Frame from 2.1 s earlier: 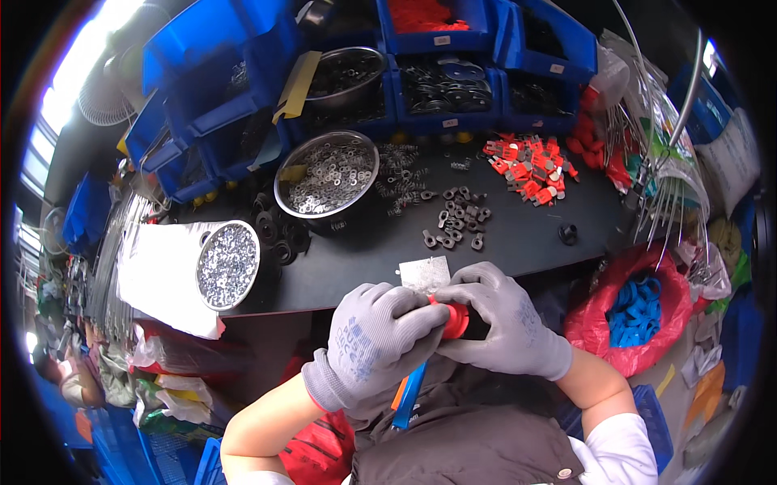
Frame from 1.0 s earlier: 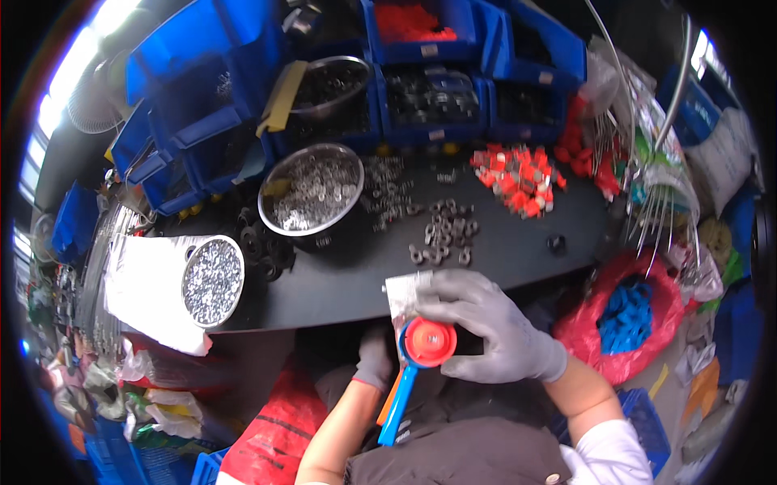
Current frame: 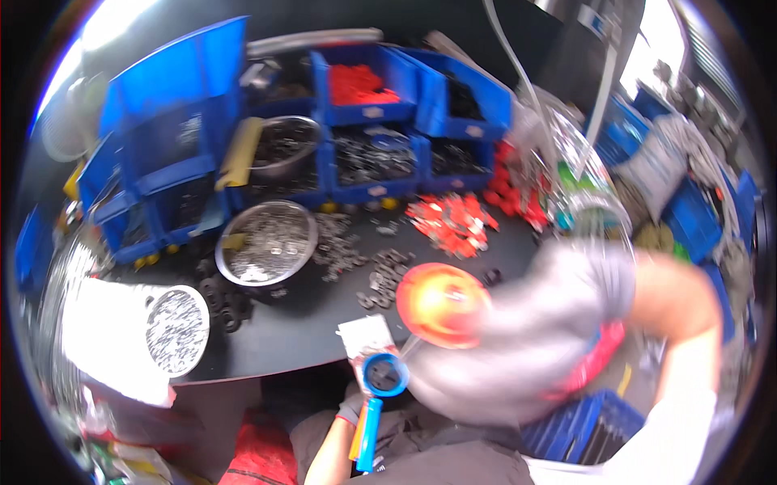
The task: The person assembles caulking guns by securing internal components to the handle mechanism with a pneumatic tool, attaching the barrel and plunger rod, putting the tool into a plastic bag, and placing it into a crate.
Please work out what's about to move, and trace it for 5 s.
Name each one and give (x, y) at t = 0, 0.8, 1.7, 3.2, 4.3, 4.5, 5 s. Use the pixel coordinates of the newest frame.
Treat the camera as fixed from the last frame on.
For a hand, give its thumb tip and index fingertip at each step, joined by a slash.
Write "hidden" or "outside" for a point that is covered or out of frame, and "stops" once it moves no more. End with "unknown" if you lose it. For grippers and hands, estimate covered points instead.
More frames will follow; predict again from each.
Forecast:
blue caulking gun handle with round collar and orange grip: (379, 390) (273, 361) (264, 368) (365, 388) (371, 470) (405, 474) (299, 428)
plunger rod with red piston: (443, 306) (179, 269) (189, 297) (280, 246) hidden hidden hidden
black caulking gun barrel: hidden hidden hidden (659, 364) (571, 290) (574, 263) (400, 330)
blue crate of black barrels: (583, 434) (603, 449) (582, 460) (620, 430) stops
left hand: (372, 381)/(377, 380) (333, 368)/(331, 357) (277, 381)/(270, 368) (354, 396)/(344, 366) (434, 439)/(435, 375) (438, 454)/(446, 389) (300, 391)/(287, 359)
right hand: (455, 377)/(443, 359) (632, 385)/(633, 387) outside (629, 379)/(631, 367) (535, 427)/(470, 360) (558, 417)/(500, 373) (538, 357)/(538, 350)

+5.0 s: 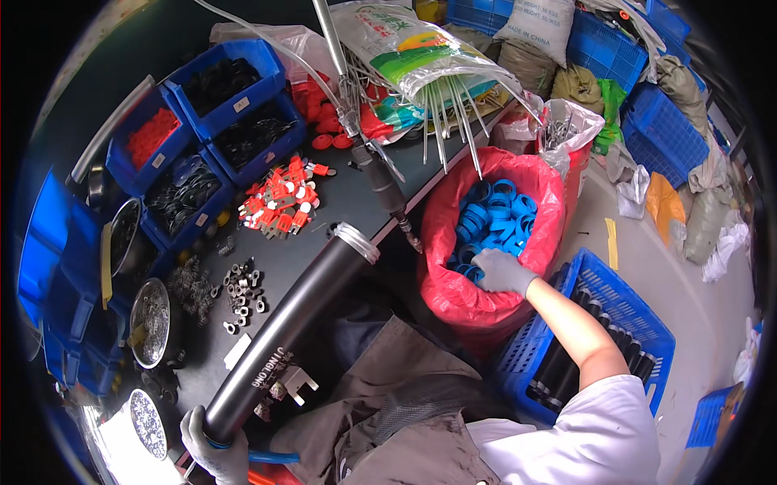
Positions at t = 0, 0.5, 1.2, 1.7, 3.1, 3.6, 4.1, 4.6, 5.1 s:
blue caulking gun handle with round collar and orange grip: (240, 456) (243, 465) outside outside outside outside (229, 438) outside (248, 430)
plunger rod with red piston: hidden hidden hidden hidden hidden hidden (309, 362) (364, 410) (285, 394)
black caulking gun barrel: (285, 330) (320, 358) (311, 409) (316, 417) (321, 415) (130, 275) (135, 470) outside (146, 474)
blue ring cap: hidden (438, 245) (447, 352) (457, 367) (447, 414) hidden hidden hidden hidden
left hand: (230, 425)/(197, 407) (252, 443)/(220, 419) (238, 469)/(205, 439) (245, 469)/(216, 439) (220, 470)/(189, 444) (197, 448)/(152, 438) (134, 461)/(134, 437) outside (169, 445)/(172, 418)
right hand: (477, 274)/(475, 266) (440, 235)/(420, 213) (429, 361)/(390, 315) (425, 382)/(403, 383) (420, 421)/(374, 363) (281, 235)/(273, 288) (323, 346)/(328, 352) (404, 406)/(412, 411) (234, 366)/(238, 386)

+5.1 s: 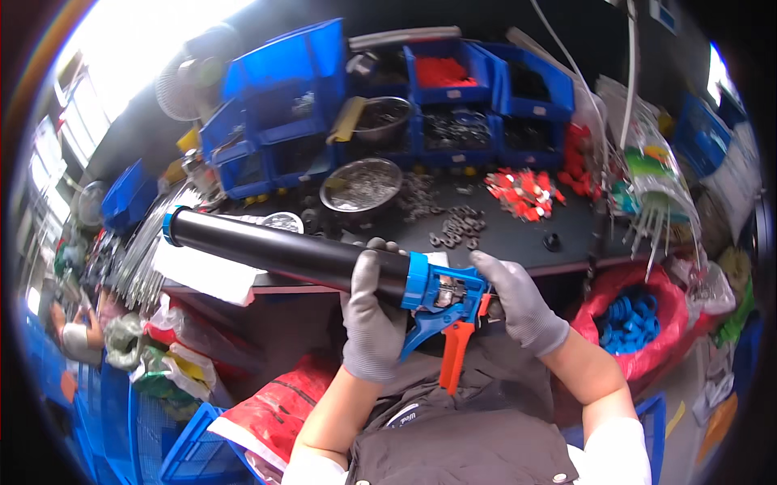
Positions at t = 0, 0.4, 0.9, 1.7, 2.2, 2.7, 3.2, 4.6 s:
blue caulking gun handle with round collar and orange grip: (444, 301) (418, 279) (238, 217) (422, 61) (325, 130) (280, 258) (244, 263) (226, 280)
plunger rod with red piston: (492, 301) hidden hidden (378, 5) (280, 92) (254, 243) (222, 249) (200, 269)
black caulking gun barrel: (291, 252) (235, 195) (378, 272) (485, 155) (418, 208) (366, 282) (321, 276) (313, 299)
blue ring cap: (174, 226) (124, 164) (491, 331) hidden hidden hidden hidden hidden
clear plastic bag: (204, 269) (204, 269) (204, 269) (204, 269) (218, 251) (218, 246) (209, 249) (200, 244)
left hand: (368, 254)/(389, 243) (360, 212)/(357, 209) (311, 236)/(318, 211) (273, 214)/(263, 213) (261, 299)/(249, 288) (248, 276)/(242, 282) (233, 259)/(237, 262) (200, 254)/(197, 243)
right hand: (484, 254)/(454, 272) (462, 228)/(447, 258) (476, 314)/(442, 280) (487, 296)/(487, 256) (453, 321)/(441, 284) (427, 342)/(417, 314) (383, 323)/(376, 297) (388, 332)/(375, 303)

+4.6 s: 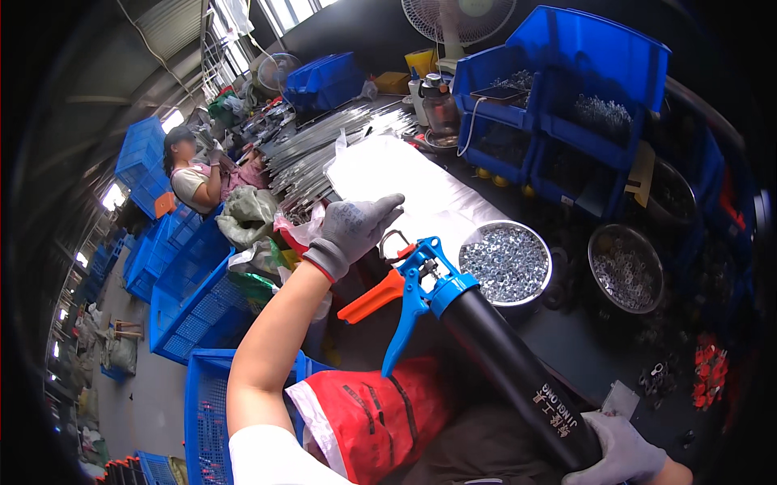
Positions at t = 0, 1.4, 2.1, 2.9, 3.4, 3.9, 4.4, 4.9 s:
blue caulking gun handle with round collar and orange grip: (422, 279) (536, 210) (506, 247) (309, 461) hidden hidden hidden hidden
black caulking gun barrel: (516, 376) (582, 372) (601, 414) (277, 459) hidden hidden hidden hidden
clear plastic bag: (395, 188) (488, 198) (546, 374) (289, 458) hidden hidden hidden hidden
blue open-frame caulking gun handle with orange grip: hidden hidden hidden hidden hidden (335, 450) (616, 416) (668, 348)
left hand: (398, 215)/(401, 200) (491, 144)/(491, 140) outside (280, 446)/(271, 439) (379, 417)/(380, 409) (285, 452)/(307, 439) (621, 464)/(640, 424) (663, 359)/(669, 328)
right hand: (564, 481)/(567, 425) (570, 472)/(620, 428) (591, 415)/(633, 354) (635, 392)/(646, 371) (610, 410)/(618, 393) (579, 458)/(600, 426) (608, 467)/(610, 458) (684, 343)/(684, 332)

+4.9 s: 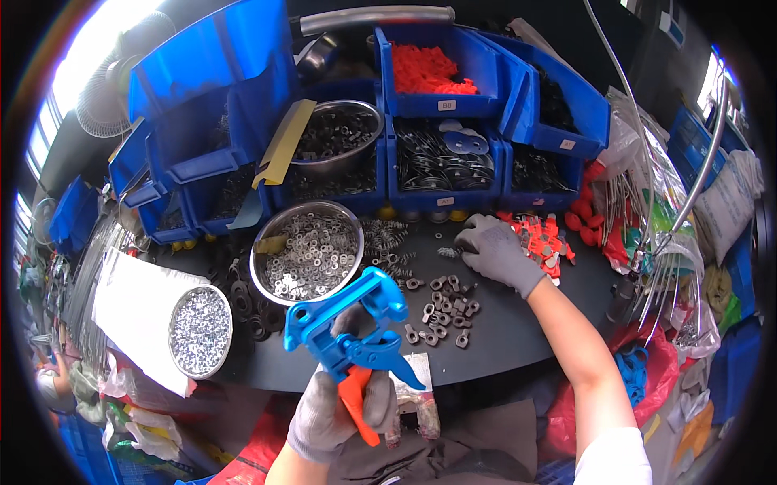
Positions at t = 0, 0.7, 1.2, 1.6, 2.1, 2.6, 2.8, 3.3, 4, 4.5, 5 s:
blue open-frame caulking gun handle with orange grip: (350, 339) (391, 300) (420, 219) (453, 209) (456, 206) (480, 239) (479, 251) (472, 254) (456, 288) (466, 295) (451, 288)
small metal coil spring: (447, 252) (445, 345) (477, 287) (483, 241) (492, 244) (494, 271) (488, 281) (469, 265) (453, 295) (487, 319) (476, 303)
orange and metal release tab: hidden hidden hidden hidden hidden hidden hidden hidden (542, 255) (507, 361) (472, 344)
left hand: (313, 379)/(357, 301) (435, 351)/(396, 288) (437, 251)/(417, 213) (478, 244)/(458, 198) (468, 237)/(460, 204) (485, 269)/(478, 238) (483, 278)/(476, 252) (470, 262)/(469, 248) (454, 301)/(457, 289) (474, 323)/(465, 300) (461, 316)/(448, 294)
right hand: (469, 251)/(461, 240) (464, 352)/(443, 354) (470, 292)/(479, 277) (498, 244)/(489, 239) (496, 254)/(494, 257) (500, 272)/(492, 278) (511, 292)/(507, 281) (532, 264)/(525, 246) (528, 271)/(531, 253) (519, 401)/(526, 370) (477, 380)/(481, 357)

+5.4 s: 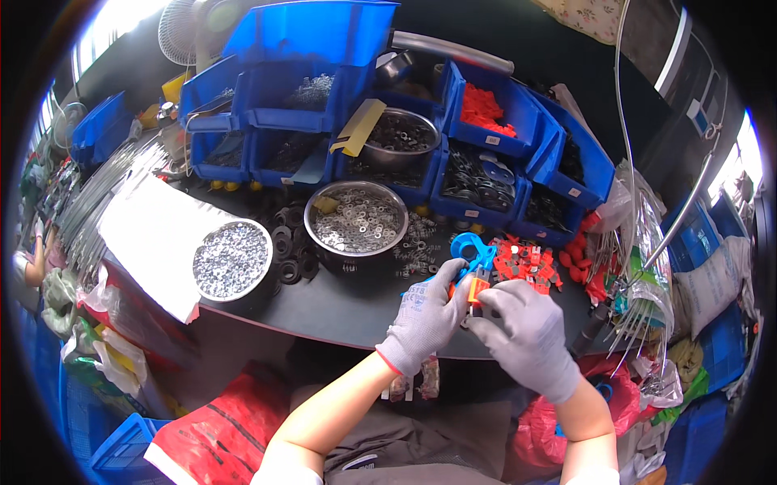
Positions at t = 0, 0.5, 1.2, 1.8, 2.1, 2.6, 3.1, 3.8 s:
blue open-frame caulking gun handle with orange grip: (471, 263) (469, 270) (466, 275) (473, 281) (448, 259) (445, 280) (497, 331) (512, 356)
small metal coil spring: (482, 275) (488, 294) (482, 301) hidden hidden hidden hidden hidden
orange and metal release tab: (477, 291) (522, 277) (495, 328) (480, 279) (449, 251) (423, 286) (480, 355) (499, 375)
small metal push plate: hidden hidden hidden hidden hidden (466, 319) (516, 336) hidden
left hand: (469, 280)/(462, 266) (477, 294)/(470, 275) (469, 297)/(460, 282) (455, 273)/(477, 281) (456, 275)/(463, 252) (428, 314)/(443, 278) (495, 384)/(485, 318) (511, 400)/(497, 355)
right hand: (476, 323)/(487, 300) (523, 303)/(525, 282) (500, 361)/(510, 332) (470, 312)/(484, 287) (472, 306)/(471, 275) (464, 331)/(469, 319) (511, 344)/(511, 331) (609, 373)/(604, 375)

